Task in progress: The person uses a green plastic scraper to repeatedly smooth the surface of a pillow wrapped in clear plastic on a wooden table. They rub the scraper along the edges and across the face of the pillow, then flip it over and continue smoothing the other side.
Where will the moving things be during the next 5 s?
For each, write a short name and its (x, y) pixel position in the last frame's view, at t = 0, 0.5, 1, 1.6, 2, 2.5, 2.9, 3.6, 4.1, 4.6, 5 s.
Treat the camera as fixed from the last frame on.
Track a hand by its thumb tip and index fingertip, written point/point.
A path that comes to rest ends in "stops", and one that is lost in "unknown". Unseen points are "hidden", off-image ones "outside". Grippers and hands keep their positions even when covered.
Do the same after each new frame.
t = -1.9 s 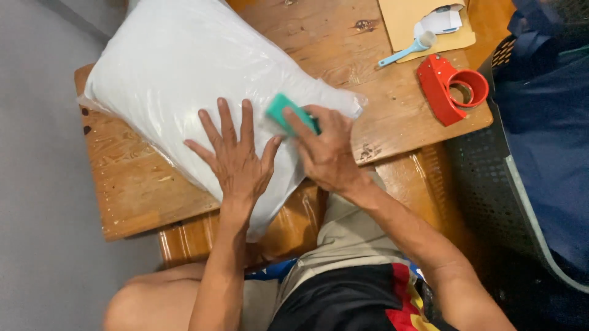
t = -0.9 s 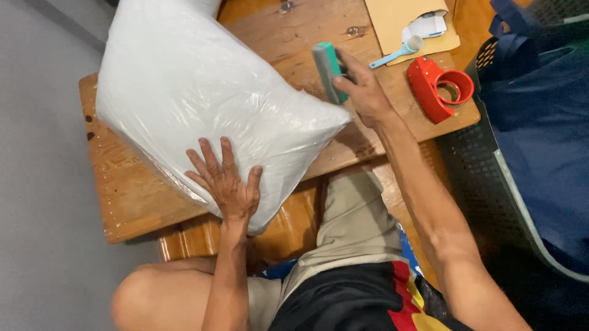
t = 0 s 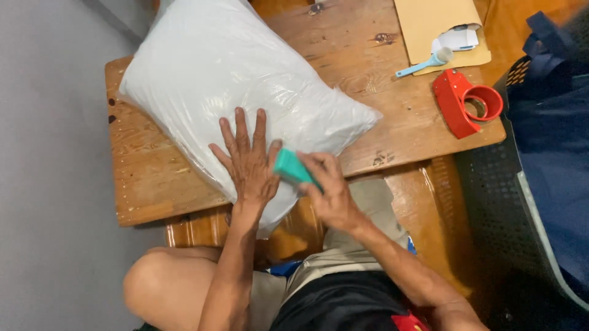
white pillow in clear plastic: (237, 99) (245, 105) (248, 107) (253, 128) (250, 121) (249, 120) (246, 126) (252, 117) (252, 119) (253, 115) (259, 109)
green plastic scraper: (296, 170) (290, 193) (368, 99) (253, 70) (183, 197) (244, 151) (292, 55) (237, 214) (259, 198) (303, 141) (368, 74)
left hand: (277, 140)/(260, 111) (161, 68)/(92, 48) (169, 142)/(187, 160) (125, 194)/(192, 168) (112, 191)/(183, 171) (159, 160)/(197, 161) (164, 178)/(198, 164) (183, 157)/(212, 165) (187, 168)/(228, 166) (188, 159)/(223, 160) (184, 153)/(221, 158)
right hand: (302, 184)/(299, 156) (293, 205)/(291, 176) (372, 110)/(373, 81) (261, 84)/(256, 63) (201, 207)/(178, 186) (255, 161)/(242, 149) (294, 69)/(302, 42) (249, 223)/(236, 207) (267, 208)/(261, 188) (300, 157)/(307, 129) (363, 82)/(379, 60)

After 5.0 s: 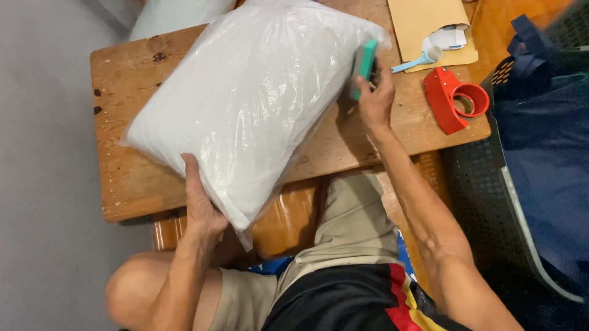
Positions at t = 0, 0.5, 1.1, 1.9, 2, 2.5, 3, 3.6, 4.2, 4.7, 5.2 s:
white pillow in clear plastic: (258, 99) (251, 98) (237, 107) (241, 107) (246, 107) (245, 116) (241, 103) (239, 93) (239, 96) (251, 96) (257, 99)
green plastic scraper: (364, 69) (328, 79) (285, 89) (260, 39) (200, 126) (303, 1) (254, 55) (275, 6) outside outside hidden
left hand: (181, 142)/(217, 149) (181, 142)/(217, 150) (170, 156)/(214, 158) (125, 187)/(170, 163) (124, 191)/(176, 162) (183, 153)/(184, 142) (145, 140)/(166, 125) (158, 135)/(138, 110) (175, 143)/(165, 115) (204, 147)/(165, 120) (209, 156)/(170, 126)
right hand: (359, 77)/(376, 55) (325, 98)/(336, 68) (292, 103)/(296, 66) (265, 50)/(270, 25) (206, 137)/(199, 120) (306, 12)/outside (274, 76)/(267, 44) (295, 30)/outside outside outside unknown

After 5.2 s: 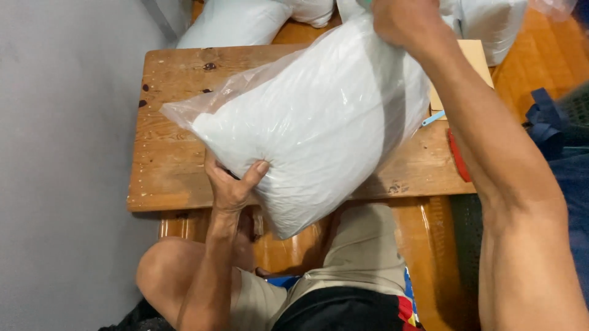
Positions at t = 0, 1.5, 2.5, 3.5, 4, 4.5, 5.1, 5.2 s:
white pillow in clear plastic: (315, 121) (295, 112) (298, 113) (294, 121) (287, 113) (285, 108) (284, 108) (289, 111)
green plastic scraper: hidden (297, 135) (310, 126) (364, 137) (355, 92) (294, 176) (396, 130) (411, 130)
left hand: (263, 164)/(231, 131) (231, 126)/(211, 110) (248, 128)/(192, 131) (228, 138)/(177, 163) (236, 157)/(212, 167) (296, 174)/(274, 176) (298, 168)/(276, 177) (300, 165)/(281, 177)

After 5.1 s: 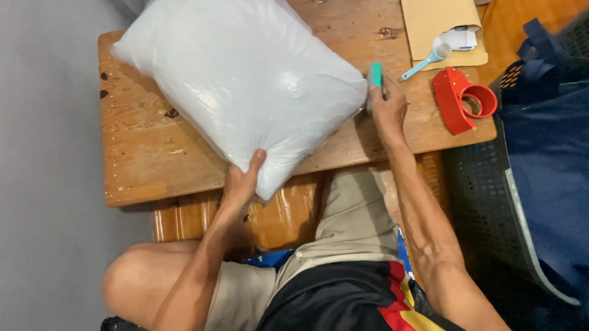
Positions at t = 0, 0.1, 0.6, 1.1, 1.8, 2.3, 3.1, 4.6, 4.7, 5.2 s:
white pillow in clear plastic: (241, 75) (246, 79) (242, 72) (245, 74) (260, 83) (250, 90) (251, 86) (245, 65) (248, 59) (245, 68)
green plastic scraper: (375, 85) (390, 82) (374, 82) (277, 173) (208, 147) (298, 165) (310, 135) (313, 189) (321, 187) (342, 76)
left hand: (264, 140)/(249, 152) (264, 137)/(254, 152) (256, 138)/(255, 156) (199, 135)/(243, 143) (195, 178)/(254, 163) (193, 166)/(258, 156) (256, 147)/(266, 159) (245, 143)/(253, 146) (250, 136)/(265, 141) (271, 154)/(261, 152)
right hand: (372, 85)/(385, 69) (377, 87)/(396, 72) (360, 93)/(378, 81) (286, 181)/(279, 157) (224, 162)/(224, 154) (308, 184)/(300, 158) (310, 150)/(322, 127) (314, 198)/(307, 183) (320, 201)/(317, 179) (334, 90)/(345, 68)

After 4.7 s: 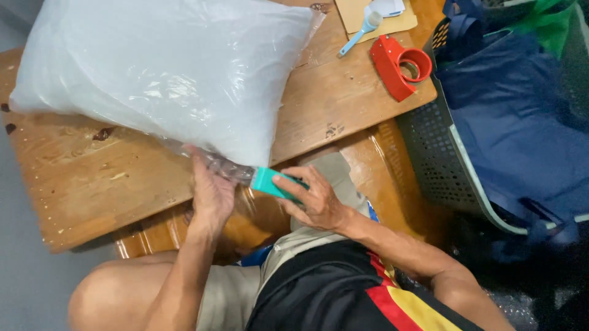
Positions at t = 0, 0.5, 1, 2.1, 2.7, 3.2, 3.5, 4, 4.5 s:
white pillow in clear plastic: (170, 63) (168, 73) (156, 78) (155, 102) (143, 99) (143, 91) (146, 89) (153, 97) (147, 91)
green plastic scraper: (278, 184) (275, 65) (263, 14) (325, 55) (197, 123) (190, 41) (286, 156) (179, 6) (280, 140)
left hand: (192, 146)/(213, 146) (219, 160)/(211, 159) (230, 164)/(211, 155) (159, 196)/(132, 190) (178, 153)/(132, 130) (198, 153)/(145, 127) (199, 154)/(145, 127) (195, 162)/(137, 136) (208, 146)/(147, 124)
right hand: (280, 198)/(272, 177) (270, 80)/(276, 55) (265, 35)/(258, 10) (314, 70)/(331, 40) (209, 133)/(185, 116) (201, 53)/(179, 30) (299, 152)/(277, 140) (183, 26)/outside (276, 157)/(284, 129)

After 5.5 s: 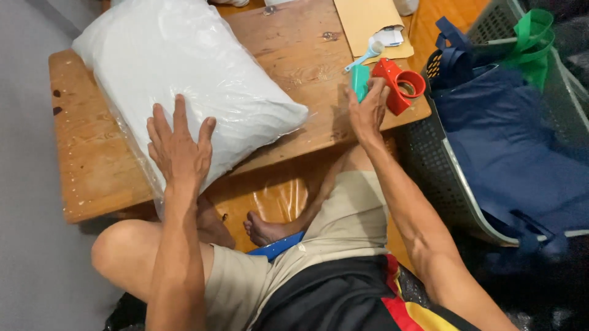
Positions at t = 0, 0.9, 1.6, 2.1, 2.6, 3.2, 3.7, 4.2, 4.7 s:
white pillow in clear plastic: (189, 87) (208, 90) (205, 76) (205, 82) (211, 82) (231, 73) (201, 52) (203, 56) (203, 60)
left hand: (208, 117)/(174, 100) (250, 134)/(245, 143) (112, 57)/(100, 58) (70, 65)/(107, 94) (108, 76)/(109, 100) (125, 83)/(113, 73) (163, 48)/(129, 14) (209, 79)/(180, 39) (204, 70)/(179, 38)
right hand: (344, 92)/(367, 83) (284, 81)/(302, 72) (245, 23)/(260, 13) (270, 17)/(296, 24) (276, 18)/(298, 28) (311, 31)/(316, 35) (256, 25)/outside (253, 64)/(252, 25) (248, 56)/(250, 22)

